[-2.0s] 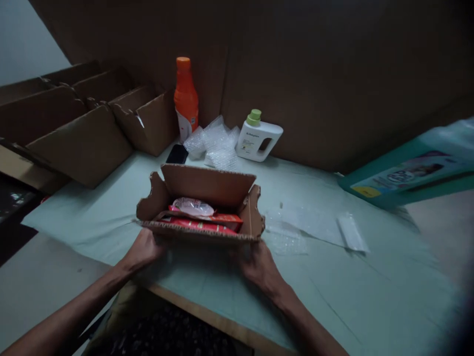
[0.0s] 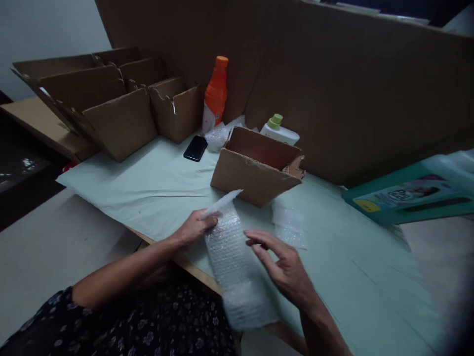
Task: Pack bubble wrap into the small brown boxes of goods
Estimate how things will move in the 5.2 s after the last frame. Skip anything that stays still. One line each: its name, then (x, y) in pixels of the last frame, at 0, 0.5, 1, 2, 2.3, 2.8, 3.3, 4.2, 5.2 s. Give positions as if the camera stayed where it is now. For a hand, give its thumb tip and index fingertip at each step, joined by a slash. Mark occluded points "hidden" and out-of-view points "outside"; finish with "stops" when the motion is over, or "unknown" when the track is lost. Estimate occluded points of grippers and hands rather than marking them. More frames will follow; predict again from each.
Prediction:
small brown box of red packets: (256, 168) (259, 167) (263, 159) (264, 162) (264, 157) stops
long bubble wrap strip: (233, 262) (222, 235) (222, 235) (222, 235) (222, 235) (211, 239) (214, 237) (217, 229) (223, 233)
left hand: (220, 219)/(224, 219) (224, 182)/(218, 157) (212, 191)/(208, 176) (228, 173)/(230, 150) (220, 179)/(224, 157) (173, 249)/(194, 241) (198, 249)/(200, 221) (204, 248)/(211, 232) (218, 243)/(218, 211)
right hand: (253, 244)/(242, 236) (262, 202)/(270, 195) (259, 234)/(256, 217) (266, 189)/(272, 180) (266, 202)/(275, 188) (214, 286)/(199, 276) (230, 263)/(240, 245) (215, 261)/(213, 250) (227, 246)/(228, 228)

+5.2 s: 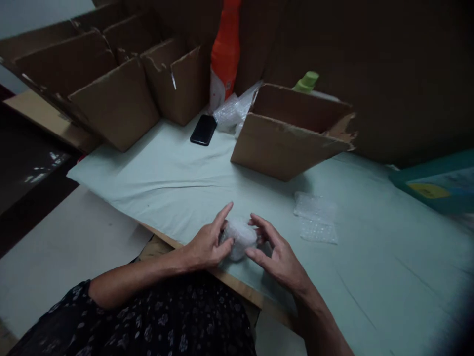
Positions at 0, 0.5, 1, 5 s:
small brown box of red packets: (289, 133) (297, 137) (285, 181) outside
long bubble wrap strip: (239, 237) (306, 240) hidden hidden
short bubble wrap sheet: (316, 218) (316, 218) (316, 218) (328, 217)
left hand: (233, 240)/(232, 203) (269, 134)/(279, 127) (249, 189)/(251, 199) (333, 236)/(351, 232)
right hand: (244, 244)/(244, 223) (316, 241)/(315, 236) unknown

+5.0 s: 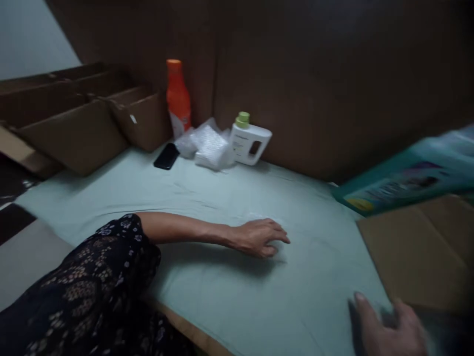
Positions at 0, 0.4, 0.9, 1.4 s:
short bubble wrap sheet: (267, 229) (239, 210) (218, 167) (218, 167)
small brown box of white and purple packs: (141, 121) (141, 121) (142, 118) (131, 127)
left hand: (271, 247)/(287, 242) (184, 197)/(193, 192) (142, 117)/(138, 108) (141, 126)/(144, 124)
right hand: (352, 287)/(383, 286) (242, 216)/(246, 211) (214, 184)/(220, 181) (180, 182)/(183, 180)

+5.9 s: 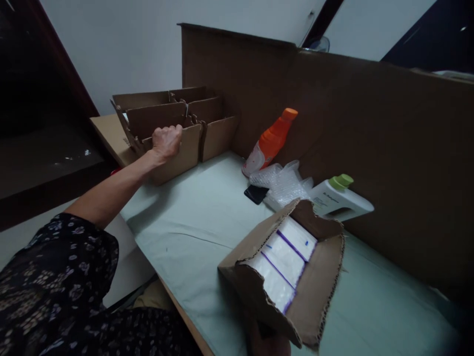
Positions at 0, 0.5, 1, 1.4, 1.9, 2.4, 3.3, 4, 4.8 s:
short bubble wrap sheet: hidden hidden (319, 238) (319, 238) (311, 229) (319, 263) (341, 354) outside (288, 318)
small brown box of white and purple packs: (285, 269) (278, 258) (284, 264) (289, 269) (280, 263) (278, 261) (336, 242) (330, 242) (330, 242)
left hand: (190, 139)/(178, 132) (221, 284)/(235, 250) outside/(235, 337) (230, 241)/(232, 214) (229, 255)/(227, 239) (228, 252)/(224, 239) (275, 231)/(280, 208) (287, 322)/(296, 299) (243, 269)/(243, 266)
right hand: (249, 303)/(255, 295) (244, 304)/(255, 282) unknown

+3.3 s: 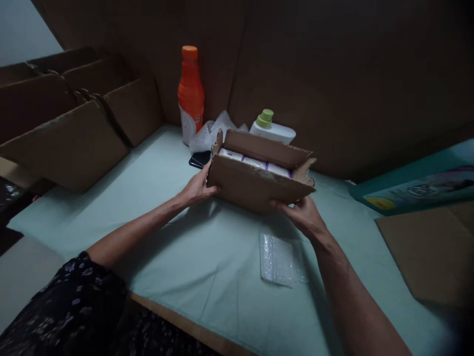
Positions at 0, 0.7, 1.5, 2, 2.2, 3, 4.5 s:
short bubble wrap sheet: (283, 260) (260, 279) (240, 256) (250, 254) (249, 254) (243, 274) (270, 165)
left hand: (218, 188)/(219, 165) (238, 259)/(245, 237) (196, 234)/(198, 232) (223, 264)/(228, 234) (217, 256)/(224, 233) (204, 252)/(217, 246) (246, 156)/(235, 161)
right hand: (269, 199)/(274, 187) (275, 259)/(274, 258) (284, 265)/(285, 255) (229, 261)/(226, 238) (282, 267)/(283, 248) (274, 303)/(268, 284) (307, 173)/(292, 178)

